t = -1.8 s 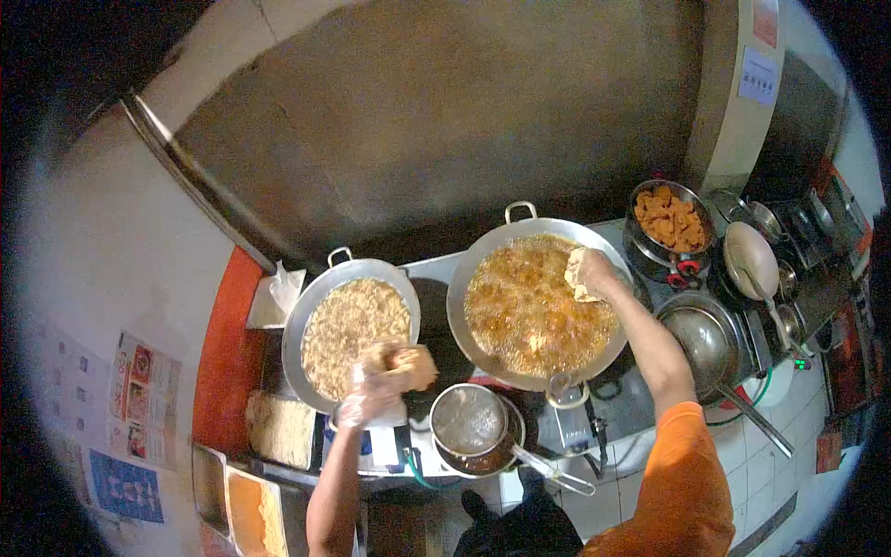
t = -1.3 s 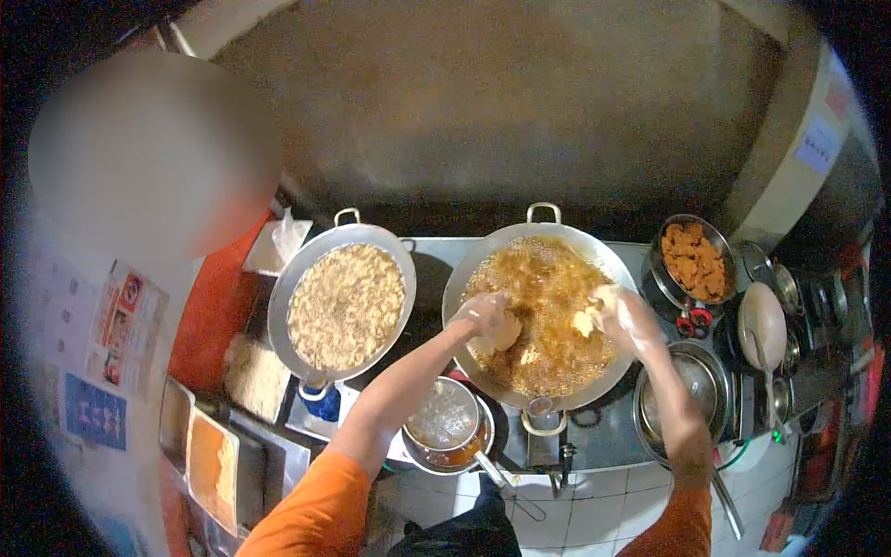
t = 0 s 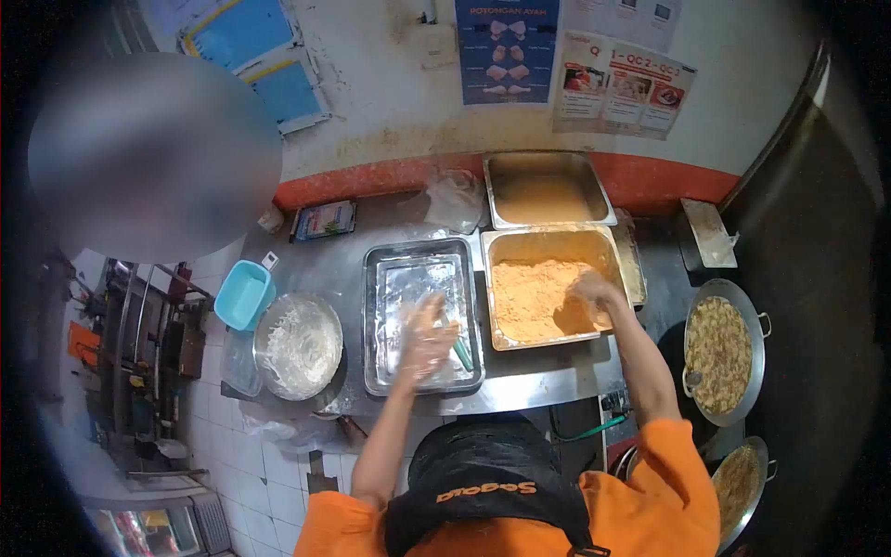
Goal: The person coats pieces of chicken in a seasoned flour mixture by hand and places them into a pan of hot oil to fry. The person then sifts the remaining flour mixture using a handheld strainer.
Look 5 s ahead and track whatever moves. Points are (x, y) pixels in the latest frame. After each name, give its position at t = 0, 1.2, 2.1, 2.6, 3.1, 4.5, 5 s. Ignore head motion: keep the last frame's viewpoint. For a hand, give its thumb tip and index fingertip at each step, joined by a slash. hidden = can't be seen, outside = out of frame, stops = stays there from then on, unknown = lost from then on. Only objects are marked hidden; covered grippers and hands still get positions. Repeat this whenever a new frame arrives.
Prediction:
steel pan of orange seasoned flour: (553, 285) (559, 299) (555, 297) (544, 293) (541, 300) (422, 335) (523, 299)
left hand: (456, 320)/(439, 293) (506, 326)/(488, 305) (500, 323)/(478, 290) (487, 321)/(465, 289) (486, 320)/(467, 287) unknown
right hand: (572, 287)/(571, 284) (563, 299)/(553, 288) (590, 343)/(588, 340) (573, 330)/(569, 330) (539, 301)/(533, 302) unknown

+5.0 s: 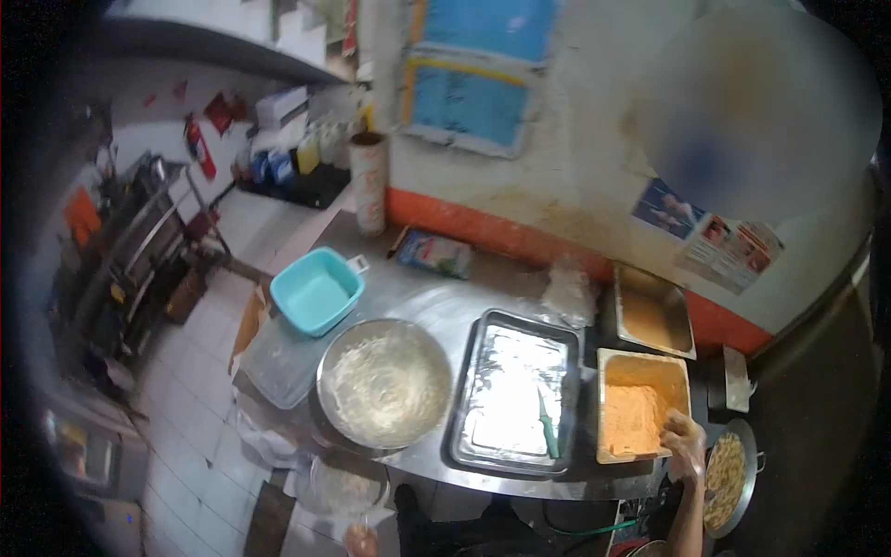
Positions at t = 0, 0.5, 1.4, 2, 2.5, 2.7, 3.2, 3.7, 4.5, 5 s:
round mesh strainer with red handle: (348, 483) (350, 506) (582, 358) (637, 382) (649, 393) (646, 393) (638, 390) (642, 389) (658, 395) (646, 387)
left hand: (368, 527)/(367, 528) outside (605, 445)/(609, 430) (618, 449)/(611, 435) (630, 457)/(615, 440) (625, 453)/(606, 444) (599, 454)/(587, 447) (608, 454)/(594, 445) (632, 453)/(625, 436) (623, 449)/(614, 434)
right hand: (664, 430)/(669, 415) (622, 440)/(626, 441) (590, 415)/(574, 421) (687, 382)/(671, 379) (654, 430)/(649, 428) (635, 426)/(628, 423) (654, 411)/(646, 409) (649, 417)/(639, 418) (700, 373)/(685, 372) (641, 421)/(634, 425)

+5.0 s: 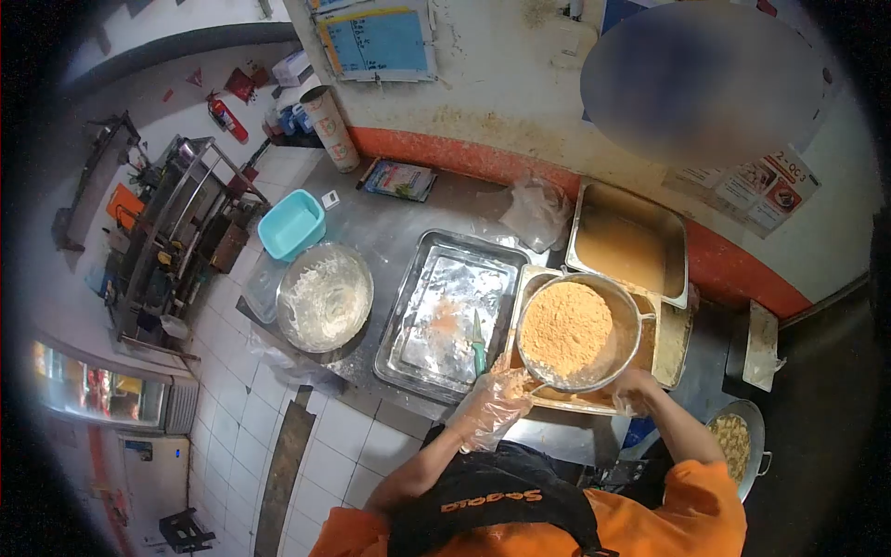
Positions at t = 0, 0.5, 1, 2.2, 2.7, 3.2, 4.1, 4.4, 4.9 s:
round mesh strainer with red handle: (578, 331) (581, 332) (579, 330) (568, 323) (608, 324) (606, 341) (592, 356) (608, 356) (567, 357)
left hand: (528, 401)/(527, 379) (497, 381)/(513, 372) (518, 387)/(518, 376) (543, 405)/(542, 379) (515, 357)/(515, 351) (517, 358)/(527, 335) (468, 294)/(469, 278) (446, 293)/(448, 280) (428, 275)/(430, 258)
right hand: (601, 373)/(595, 377) (550, 329)/(541, 335) (544, 342)/(534, 356) (599, 389)/(594, 387) (592, 382)/(581, 374) (616, 406)/(608, 407) (598, 407)/(593, 412) (596, 416)/(592, 419) (598, 400)/(593, 409)

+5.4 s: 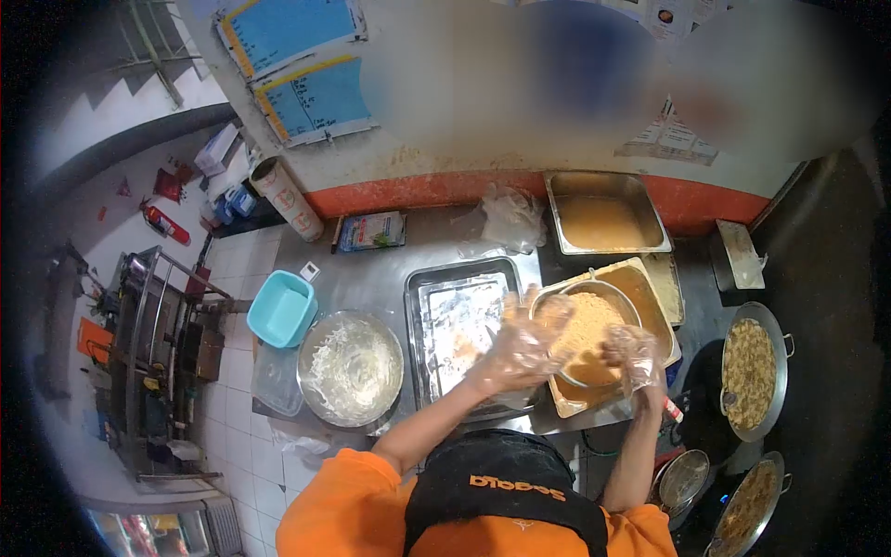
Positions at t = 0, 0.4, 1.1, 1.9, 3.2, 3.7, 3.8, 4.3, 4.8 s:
left hand: (568, 343)/(560, 299) (561, 384)/(575, 358) (449, 389)/(446, 369) (199, 350)/(200, 349) (382, 8)/(395, 4) unknown
right hand: (620, 327)/(618, 326) (603, 308)/(596, 306) (450, 341)/(446, 325) (329, 359)/(331, 342) (531, 501)/(539, 500) unknown

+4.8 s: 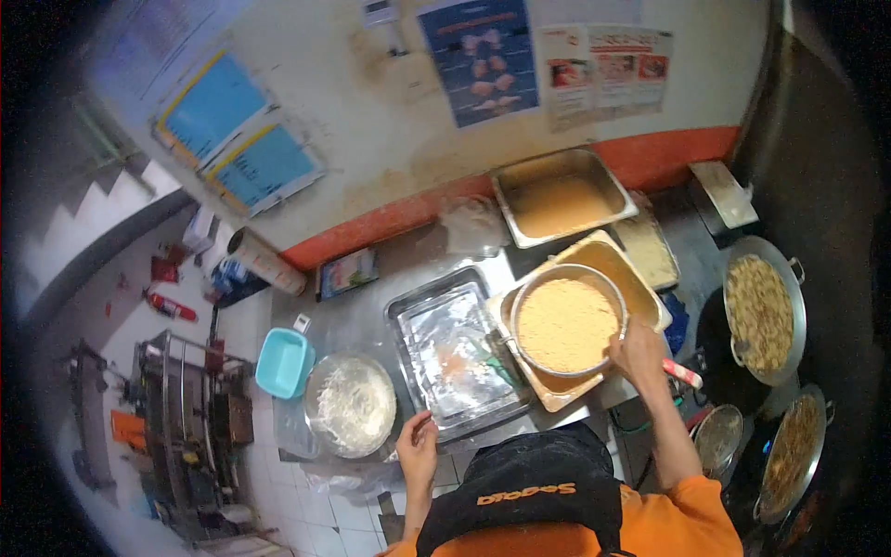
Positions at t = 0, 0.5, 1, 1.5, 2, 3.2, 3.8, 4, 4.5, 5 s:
round mesh strainer with red handle: (568, 320) (589, 306) (600, 300) (612, 266) (595, 269) (583, 304) (585, 296) (588, 291) (575, 301) (582, 310)
left hand: (435, 423)/(428, 409) (421, 410)/(420, 395) (445, 398)/(447, 384) (501, 298)/(501, 253) (642, 309)/(636, 261) (426, 428)/(432, 407) (425, 447)/(430, 435) (430, 442)/(435, 428) (452, 433)/(455, 415) (443, 424)/(444, 409)
right hand: (616, 331)/(631, 325) (633, 327)/(640, 326) (636, 328)/(643, 332) (632, 303)/(641, 313) (597, 319)/(601, 323) (629, 328)/(633, 330) stops

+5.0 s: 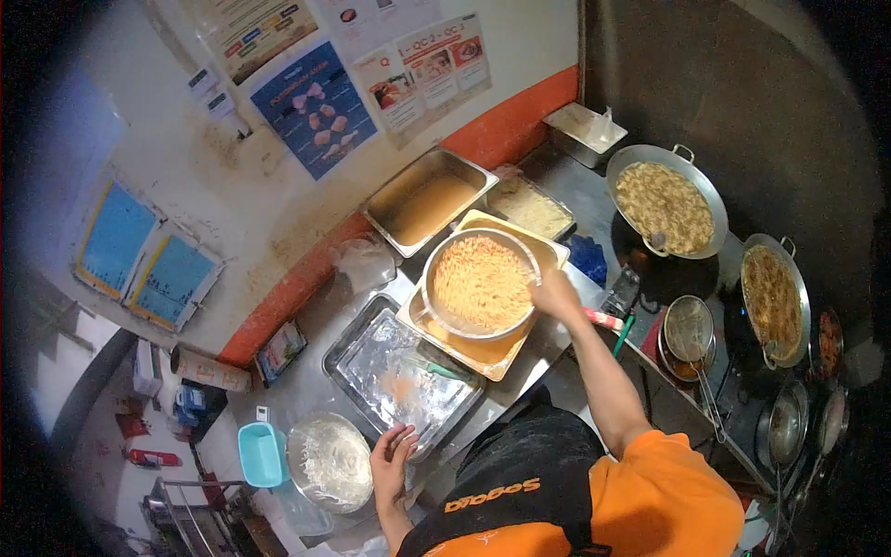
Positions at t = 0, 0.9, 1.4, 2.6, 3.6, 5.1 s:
round mesh strainer with red handle: (482, 283) (483, 281) (486, 255) (491, 261) (491, 260) (434, 515)
left hand: (407, 435)/(403, 422) (399, 443)/(395, 431) (366, 361)/(345, 354) (402, 292)/(375, 291) (395, 294)/(374, 291) outside
right hand: (533, 279)/(537, 280) (527, 283)/(535, 284) (530, 264)/(535, 260) (528, 274)/(535, 279) (527, 261)/(535, 265) (459, 509)/(458, 505)

